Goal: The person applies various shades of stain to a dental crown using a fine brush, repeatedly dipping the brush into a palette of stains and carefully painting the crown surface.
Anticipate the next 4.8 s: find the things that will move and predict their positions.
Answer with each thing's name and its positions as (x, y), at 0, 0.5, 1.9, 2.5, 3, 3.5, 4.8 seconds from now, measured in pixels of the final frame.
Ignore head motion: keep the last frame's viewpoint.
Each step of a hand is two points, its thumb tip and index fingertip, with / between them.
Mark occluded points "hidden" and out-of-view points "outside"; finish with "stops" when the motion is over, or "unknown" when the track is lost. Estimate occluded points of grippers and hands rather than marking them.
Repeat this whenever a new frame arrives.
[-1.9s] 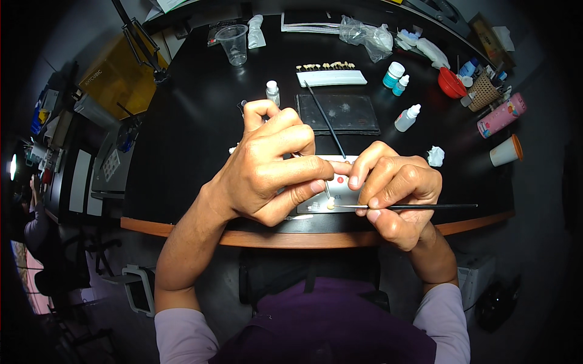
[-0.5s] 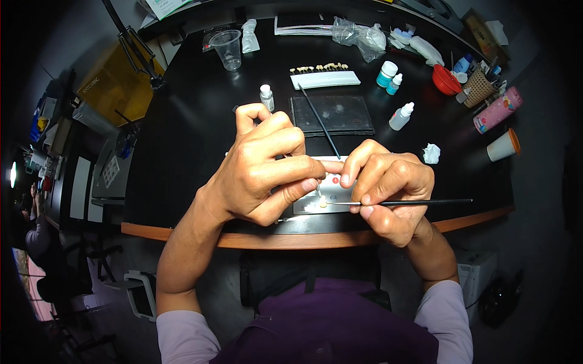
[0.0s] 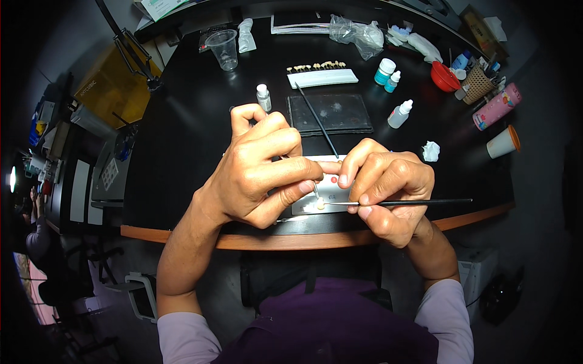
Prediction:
left hand: (312, 188)/(318, 170) (313, 188)/(316, 175) (311, 193)/(308, 181) (306, 200)/(309, 178) (305, 201)/(308, 178) (306, 200)/(310, 177) (312, 191)/(310, 177)

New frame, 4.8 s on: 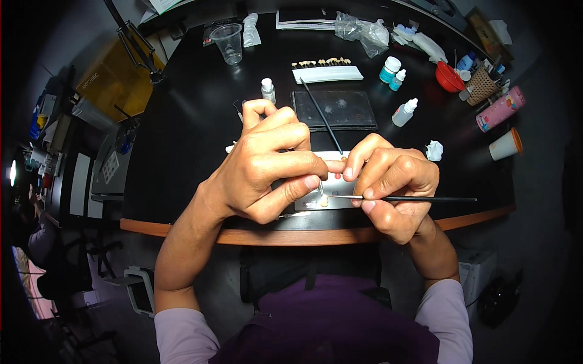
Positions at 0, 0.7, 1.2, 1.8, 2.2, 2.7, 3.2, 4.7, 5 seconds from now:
metal crown-holding tweezers: (293, 152) (291, 152) (289, 153) (286, 155) (285, 155) (279, 149) stops
left hand: (316, 186)/(315, 172) (313, 185)/(318, 173) (313, 189)/(314, 173) (312, 190)/(314, 174) (310, 190)/(325, 172) (307, 190)/(312, 172) (306, 193)/(312, 172) (308, 191)/(314, 171) (312, 187)/(315, 173)

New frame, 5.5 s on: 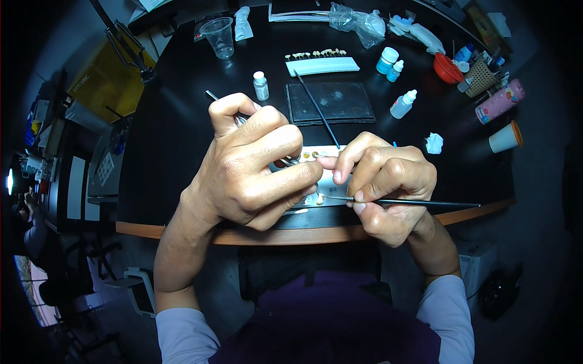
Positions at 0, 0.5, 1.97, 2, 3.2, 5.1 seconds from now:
left hand: (307, 190)/(313, 169) (309, 186)/(312, 170) (309, 185)/(311, 170) (309, 184)/(311, 169) (301, 198)/(305, 179) (303, 198)/(308, 175)

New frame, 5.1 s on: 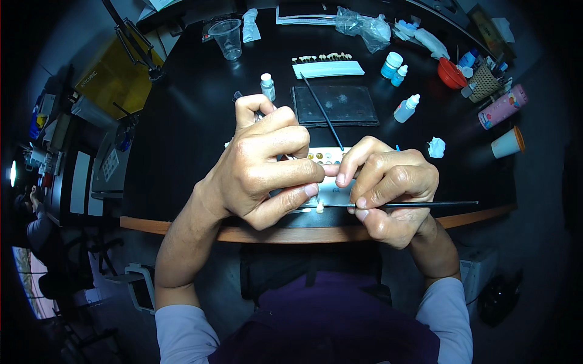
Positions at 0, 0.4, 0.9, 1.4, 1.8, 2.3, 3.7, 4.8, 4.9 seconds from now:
metal crown-holding tweezers: (285, 155) (286, 153) (289, 152) (318, 186) (319, 186) (319, 186) hidden (276, 150) (275, 150)
left hand: (307, 196)/(313, 174) (308, 195)/(316, 172) (311, 190)/(315, 172) (310, 185)/(322, 173) stops

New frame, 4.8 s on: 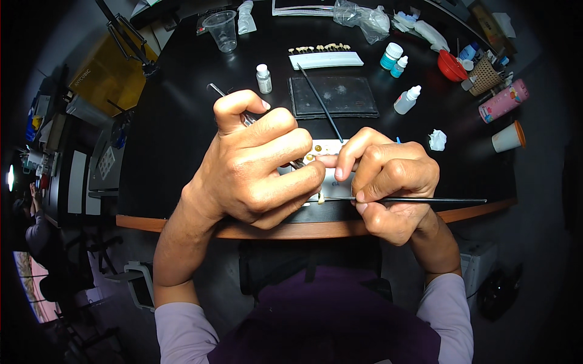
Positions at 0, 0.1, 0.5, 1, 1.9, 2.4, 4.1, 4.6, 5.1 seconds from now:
metal crown-holding tweezers: (272, 143) (272, 143) (273, 142) (275, 144) (280, 146) (280, 146) (316, 188) stops

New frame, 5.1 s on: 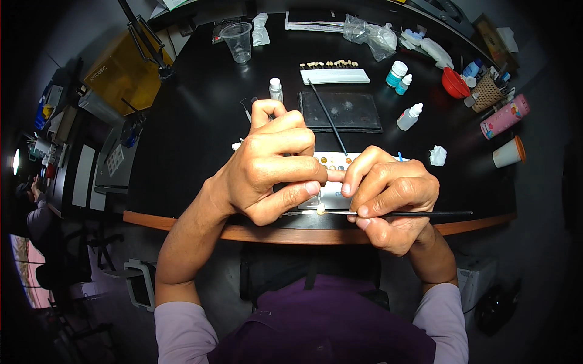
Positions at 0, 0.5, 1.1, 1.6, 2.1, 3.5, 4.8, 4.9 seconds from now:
fine black-handled brush: (399, 214) (400, 214) (399, 214) (399, 213) (397, 214) (411, 186) (412, 141) (412, 145)
metal crown-holding tweezers: (319, 196) (318, 195) (320, 194) (320, 195) (322, 181) (316, 127) (324, 107) (324, 107)
ivory dental crown: (321, 209) (320, 209) (320, 207) (322, 208) (326, 192) (340, 127) (343, 102) (343, 102)
left hand: (312, 195)/(316, 180) (314, 193)/(316, 179) (315, 193)/(318, 179) (312, 189)/(327, 180) (316, 178)/(315, 166) (316, 129)/(322, 115) (330, 109)/(346, 105) (328, 109)/(345, 105)
right hand: (365, 213)/(369, 216) (365, 214)/(369, 217) (364, 213)/(369, 217) (363, 212)/(370, 216) (360, 209)/(365, 211) (381, 171)/(394, 163) (379, 112)/(387, 102) (379, 115)/(387, 106)

